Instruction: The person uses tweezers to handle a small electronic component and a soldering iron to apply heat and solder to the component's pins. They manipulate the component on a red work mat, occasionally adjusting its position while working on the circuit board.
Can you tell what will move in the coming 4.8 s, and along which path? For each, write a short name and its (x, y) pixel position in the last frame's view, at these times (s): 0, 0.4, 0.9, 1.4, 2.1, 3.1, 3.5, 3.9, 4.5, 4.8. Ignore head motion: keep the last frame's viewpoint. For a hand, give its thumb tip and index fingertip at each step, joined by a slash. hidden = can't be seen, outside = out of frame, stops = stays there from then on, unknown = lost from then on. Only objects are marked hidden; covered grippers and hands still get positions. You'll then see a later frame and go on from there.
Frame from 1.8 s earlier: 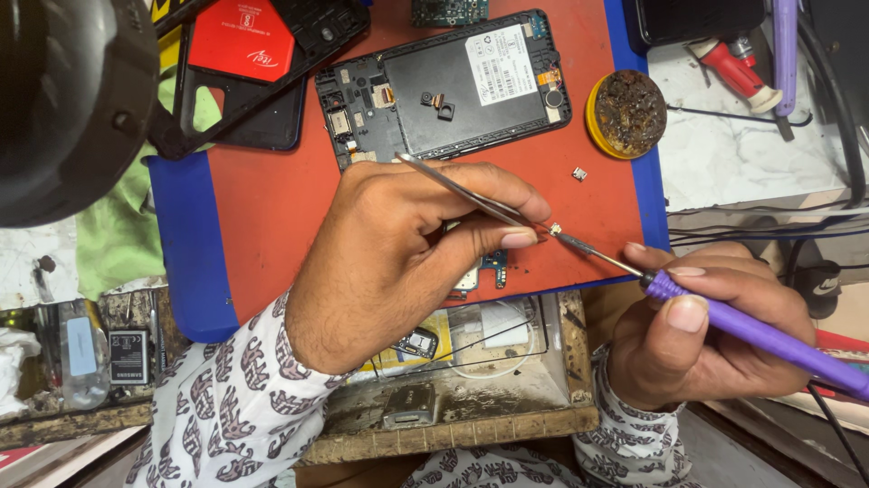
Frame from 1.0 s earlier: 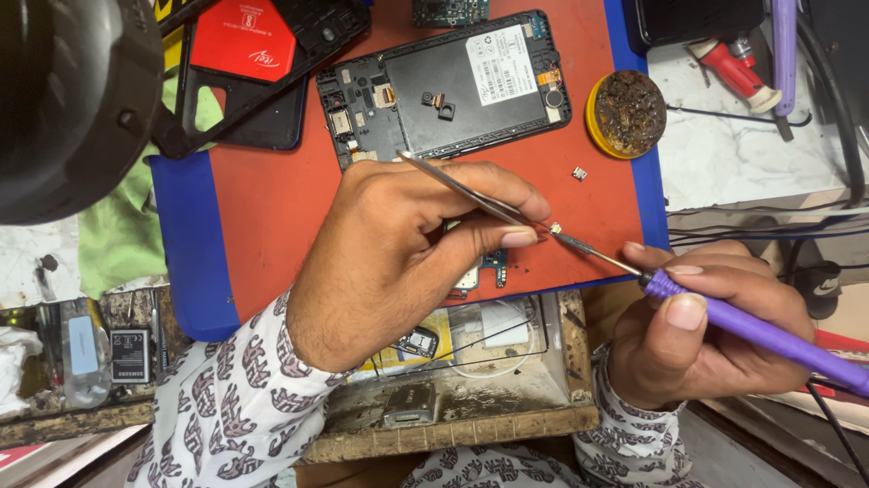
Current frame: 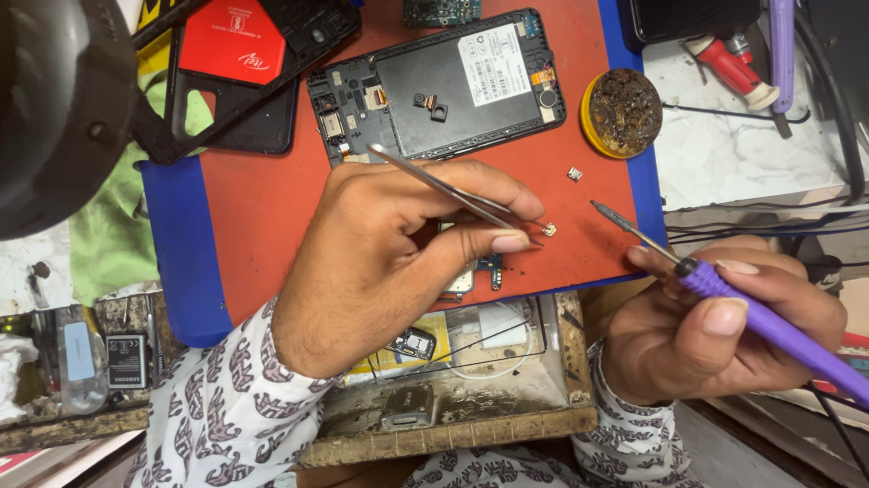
purple soldering iron: (754, 313) (759, 322) (715, 319) (707, 314) (709, 314) (724, 316) (737, 312) (737, 312) (799, 221) outside
metal tweezers: (452, 191) (446, 182) (450, 192) (451, 189) (454, 191) (457, 177) (458, 179) (476, 184) (452, 168) (459, 167)
left hand: (510, 231)/(531, 214) (502, 222)/(520, 210) (504, 226)/(526, 209) (505, 227)/(523, 211) (506, 227)/(524, 211) (510, 233)/(526, 209) (512, 233)/(531, 208) (528, 254)/(539, 216) (509, 227)/(526, 199) (515, 224)/(532, 199)
right hand: (743, 299)/(762, 267) (739, 307)/(769, 275) (681, 292)/(702, 269) (675, 291)/(694, 267) (680, 289)/(699, 264) (700, 292)/(717, 268) (714, 293)/(733, 269) (710, 295)/(730, 271) (759, 214)/(772, 187) (849, 192)/(850, 167)

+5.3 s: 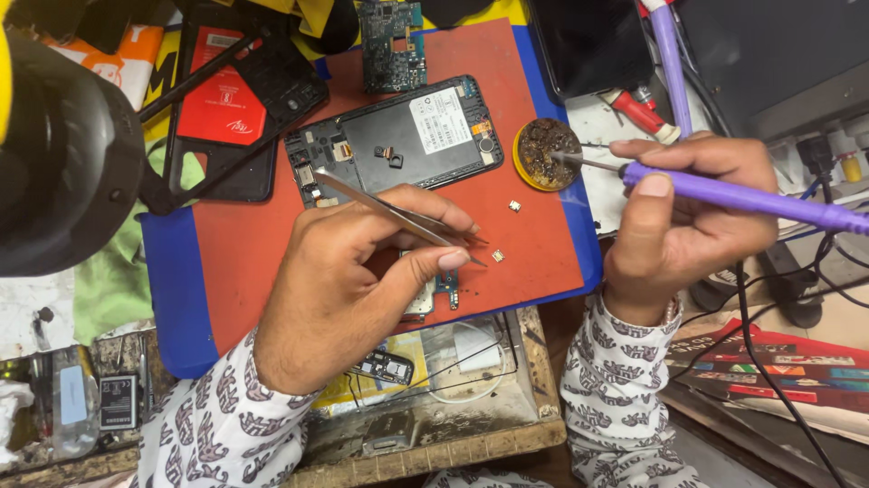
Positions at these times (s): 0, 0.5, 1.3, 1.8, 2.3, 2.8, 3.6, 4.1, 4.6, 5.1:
purple soldering iron: (706, 190) (667, 310) (668, 288) (651, 270) (642, 267) (642, 269) (639, 268) (649, 319) (593, 330) (590, 327)
metal tweezers: (396, 217) (406, 216) (406, 230) (411, 234) (410, 231) stops
left hand: (448, 252)/(462, 232) (457, 255)/(465, 236) (455, 258)/(468, 248) (455, 256)/(468, 246) (454, 258)/(467, 245) (454, 258)/(466, 245) (452, 260)/(466, 250) (447, 260)/(461, 250) stops
right hand: (667, 168)/(671, 159) (635, 290)/(646, 259) (636, 276)/(640, 254) (619, 261)/(616, 247) (612, 257)/(616, 241) (607, 258)/(613, 242) (608, 260)/(610, 244) (612, 302)/(620, 283) (551, 312)/(564, 293) (549, 312)/(560, 290)

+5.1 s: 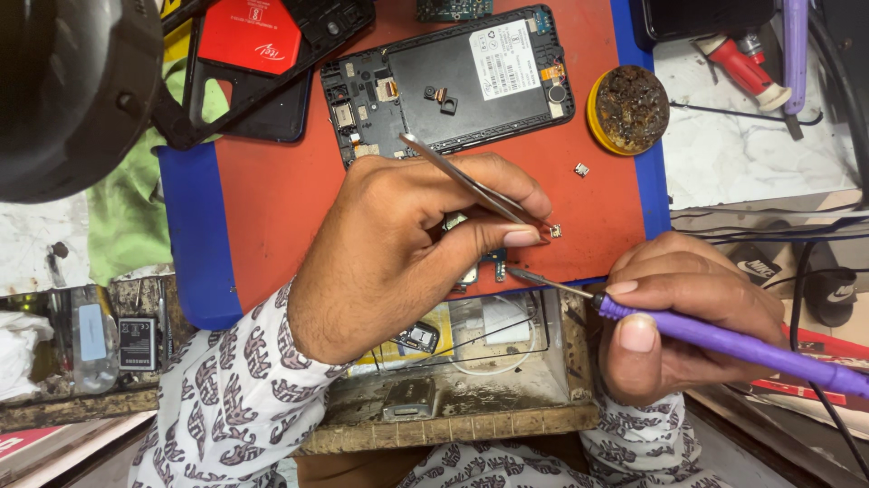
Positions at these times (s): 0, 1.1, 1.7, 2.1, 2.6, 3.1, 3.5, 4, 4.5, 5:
purple soldering iron: (683, 328) (754, 279) (753, 277) (754, 276) (754, 277) (751, 278) (756, 278) stops
right hand: (633, 303)/(647, 277) (720, 254)/(717, 240) (720, 256)/(717, 238) (721, 254)/(719, 240) (720, 259)/(717, 240) (713, 258)/(715, 238) (718, 261)/(716, 242) (720, 259)/(717, 240) (718, 261)/(716, 242) (729, 262)/(721, 244)

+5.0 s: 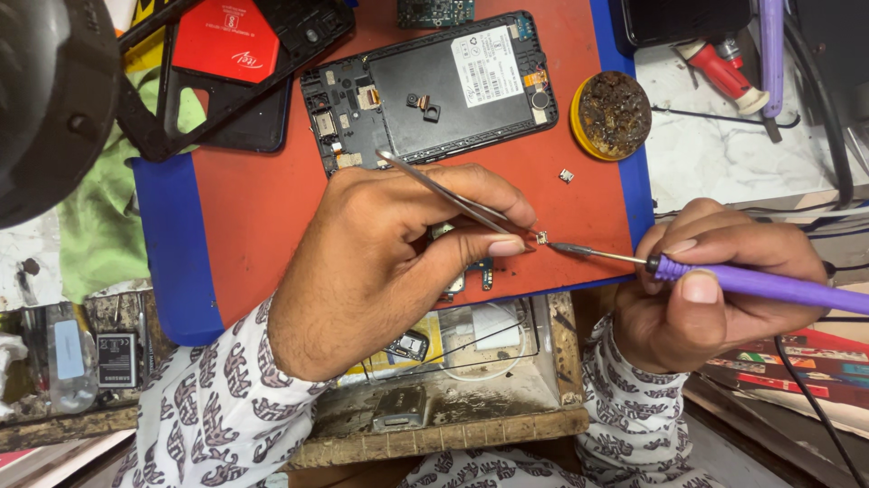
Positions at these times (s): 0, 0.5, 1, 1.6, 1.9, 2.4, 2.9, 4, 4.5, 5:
purple soldering iron: (737, 279) (735, 278) (664, 325) (665, 327) (665, 326) (665, 325) (684, 322) (728, 288) stops
right hand: (708, 264)/(700, 245) (704, 264)/(700, 246) (614, 321)/(629, 284) (613, 318)/(628, 284) (614, 317)/(625, 284) (612, 312)/(625, 280) (635, 306)/(641, 284) (692, 267)/(695, 257) stops

